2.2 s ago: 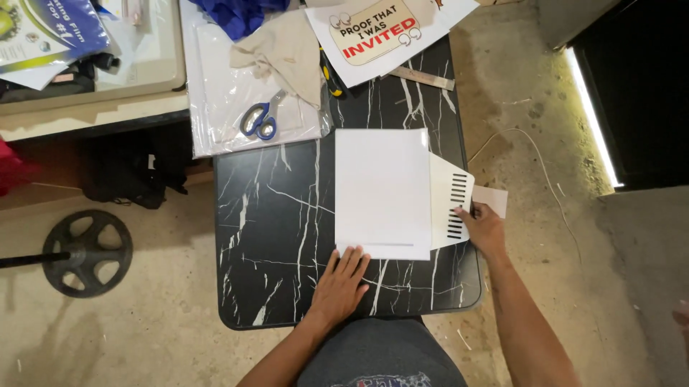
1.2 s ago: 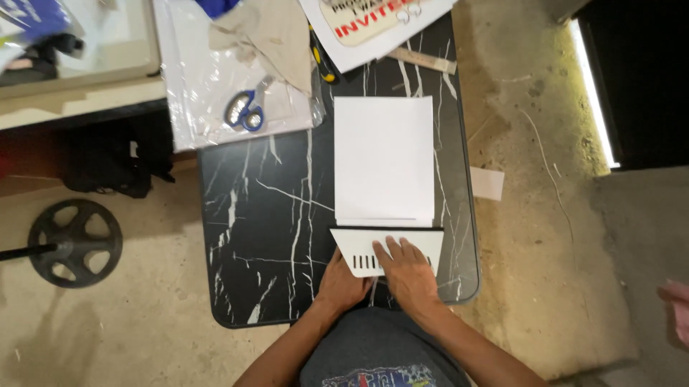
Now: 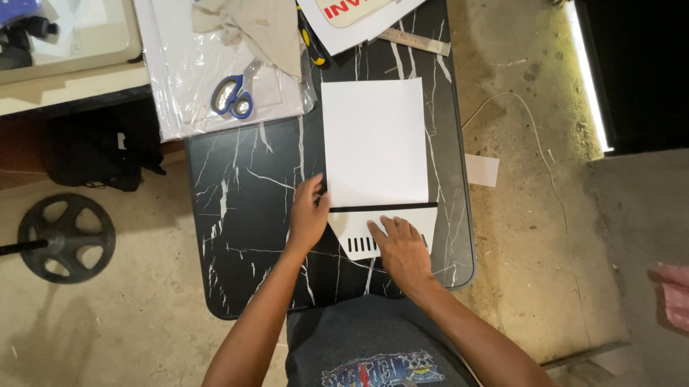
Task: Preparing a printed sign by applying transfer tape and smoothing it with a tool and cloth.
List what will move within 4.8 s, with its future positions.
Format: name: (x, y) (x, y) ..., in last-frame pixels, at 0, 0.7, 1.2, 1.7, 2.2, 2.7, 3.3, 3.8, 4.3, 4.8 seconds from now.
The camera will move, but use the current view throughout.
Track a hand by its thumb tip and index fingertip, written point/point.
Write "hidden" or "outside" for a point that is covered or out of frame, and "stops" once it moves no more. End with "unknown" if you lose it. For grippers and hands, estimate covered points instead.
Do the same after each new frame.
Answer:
grid-printed film backing sheet: (376, 143) (400, 201) (399, 248) (394, 247) (395, 246) (396, 214) (387, 199) (377, 179) (376, 193) (384, 190)
left hand: (327, 196)/(321, 177) (353, 218)/(352, 206) (373, 263)/(364, 235) (350, 226)/(372, 226) (352, 231)/(374, 230) (383, 264)/(381, 240) (386, 259)/(383, 245) (382, 259)/(374, 244) (386, 256)/(376, 241) (395, 258)/(385, 240)
right hand: (394, 243)/(372, 220) (388, 239)/(377, 220) (385, 238)/(376, 220) (418, 280)/(412, 261) (424, 305)/(419, 284) (420, 307)/(417, 287) (377, 232)/(379, 215) (376, 230)/(378, 208) (382, 235)/(382, 224) (382, 237)/(385, 219)

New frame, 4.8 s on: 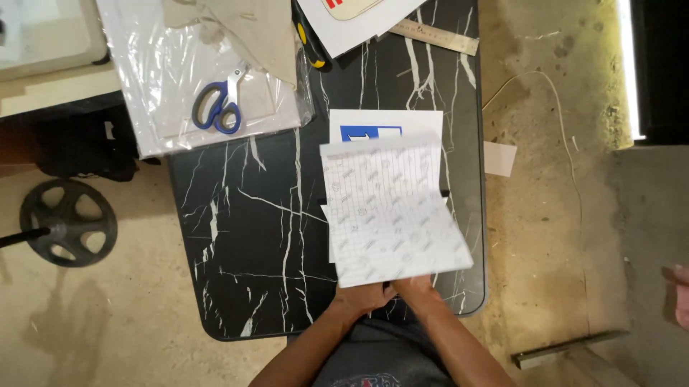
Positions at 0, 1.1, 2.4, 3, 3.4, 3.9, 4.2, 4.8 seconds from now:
white slotted squeegee with black edge: hidden (386, 134) (392, 129) (397, 268) (389, 141) (390, 283) (432, 247) (408, 290)
grid-printed film backing sheet: (392, 210) (388, 71) (395, 75) stops
left hand: (401, 280)/(391, 257) (400, 279)/(403, 242) (359, 282)/(362, 254) (357, 278)/(353, 257) (355, 278)/(352, 257) (337, 268)/(329, 249) (320, 254)/(317, 235) (396, 300)/(377, 238)
right hand: (388, 253)/(391, 234) (390, 165)/(375, 127) (410, 142)/(389, 125) (413, 282)/(389, 258) (408, 157)/(390, 141) (406, 290)/(387, 269) (442, 258)/(447, 234) (416, 275)/(388, 256)

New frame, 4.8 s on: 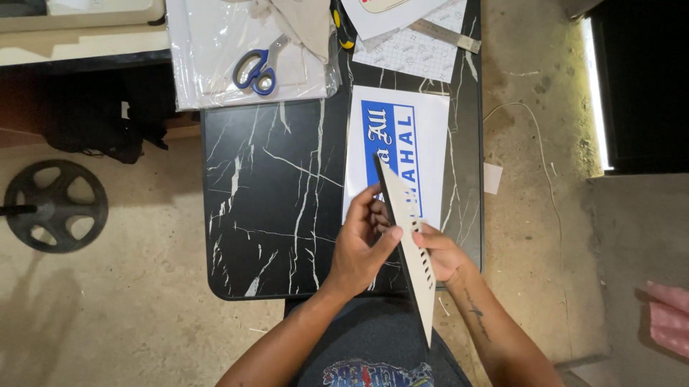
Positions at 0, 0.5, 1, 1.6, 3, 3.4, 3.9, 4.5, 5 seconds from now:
white slotted squeegee with black edge: (409, 242) (401, 247) (451, 172) (389, 183) (407, 233) (416, 126) (408, 115) (313, 43) outside
left hand: (404, 233)/(387, 187) (374, 177)/(376, 171) (369, 245)/(373, 248) (346, 218)/(337, 223) (344, 223)/(336, 226) (345, 223)/(336, 227) (346, 222)/(335, 228) (345, 225)/(336, 231) (344, 229)/(335, 232)
right hand: (415, 235)/(388, 224) (410, 228)/(396, 221) (462, 166)/(472, 161) (398, 176)/(417, 163) (413, 251)/(383, 228) (407, 142)/(387, 122) (436, 108)/(435, 99) (358, 60)/(352, 56) (372, 24)/(365, 21)

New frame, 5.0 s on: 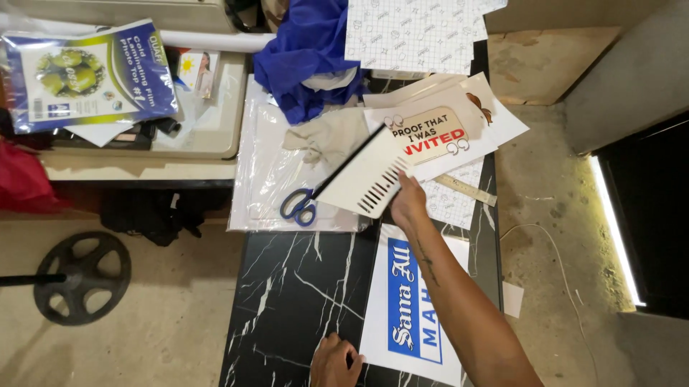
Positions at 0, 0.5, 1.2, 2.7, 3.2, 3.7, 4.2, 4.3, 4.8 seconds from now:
white slotted squeegee with black edge: (364, 175) (434, 204) (534, 255) (468, 209) stops
blue and white 'Sana All Mahal' sign: (415, 301) (415, 301) (438, 312) (399, 294) (393, 310) (387, 316) stops
beige cloth: (328, 138) (328, 138) (328, 138) (328, 138) (338, 146) (361, 100) (438, 266) (467, 289) (453, 337)
left hand: (362, 358)/(352, 361) (374, 367)/(362, 370) (374, 353)/(381, 347) (337, 291)/(337, 288) (330, 305)/(332, 307) (325, 285)/(312, 264) (378, 258)/(373, 235) (367, 269)/(360, 247) (432, 340)/(424, 323)
right hand: (403, 170)/(397, 165) (469, 201)/(458, 198) (563, 269)/(545, 258) (367, 162)/(374, 140) (360, 131)/(361, 123) (375, 81)/(400, 69) (452, 272)/(453, 238) (484, 287)/(482, 258) (480, 333)/(467, 302)

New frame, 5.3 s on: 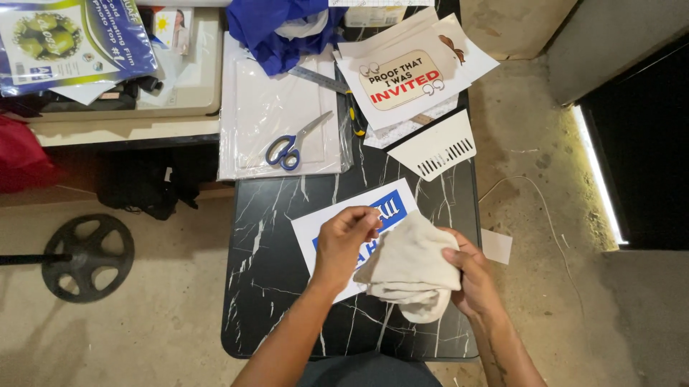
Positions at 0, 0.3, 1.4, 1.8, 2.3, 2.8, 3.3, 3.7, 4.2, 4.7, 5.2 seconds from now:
beige cloth: (411, 267) (410, 280) (345, 264) (405, 227) (412, 242) (429, 251) (425, 221) (420, 198) (428, 219) (446, 256) (414, 238)
left hand: (377, 221)/(383, 218) (377, 216)/(380, 207) (323, 298)/(317, 271) (323, 299)/(318, 270) (335, 282)/(328, 258) (376, 254)/(368, 226) (374, 254)/(367, 226) (377, 255)/(370, 226) (376, 255)/(370, 226) (375, 255)/(368, 227) (328, 275)/(326, 257)
right hand: (441, 252)/(432, 232) (426, 267)/(416, 252) (330, 273)/(332, 245) (376, 227)/(382, 207) (392, 239)/(395, 219) (412, 253)/(405, 231) (410, 227)/(401, 209) (407, 206)/(395, 190) (413, 223)/(404, 205) (423, 254)/(415, 234) (395, 243)/(406, 221)

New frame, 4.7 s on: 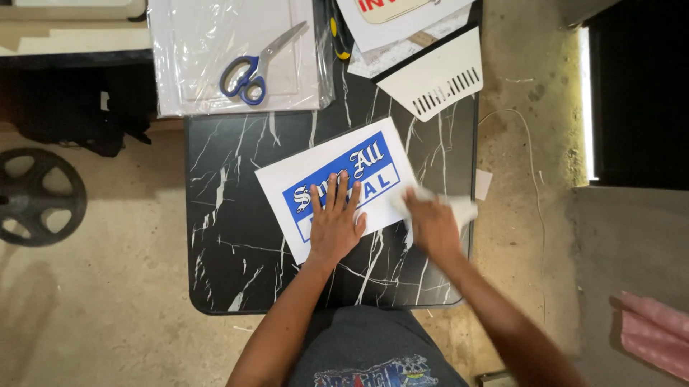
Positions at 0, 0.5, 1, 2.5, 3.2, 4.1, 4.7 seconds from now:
beige cloth: (439, 212) (404, 196) (324, 169) (288, 171) (402, 160) (416, 114) (416, 114)
blue-handled scissors: (257, 68) (257, 68) (257, 68) (257, 68) (257, 68) (267, 144) (394, 206)
left hand: (363, 214)/(355, 182) (311, 236)/(308, 217) (288, 249)/(286, 226) (283, 247)/(283, 223) (277, 229)/(256, 201) (278, 157)/(256, 149) (287, 193)/(250, 168)
right hand: (415, 210)/(407, 188) (386, 200)/(399, 175) (320, 186)/(303, 168) (298, 189)/(292, 172) (385, 174)/(392, 152) (365, 245)/(359, 232) (369, 229)/(374, 212)

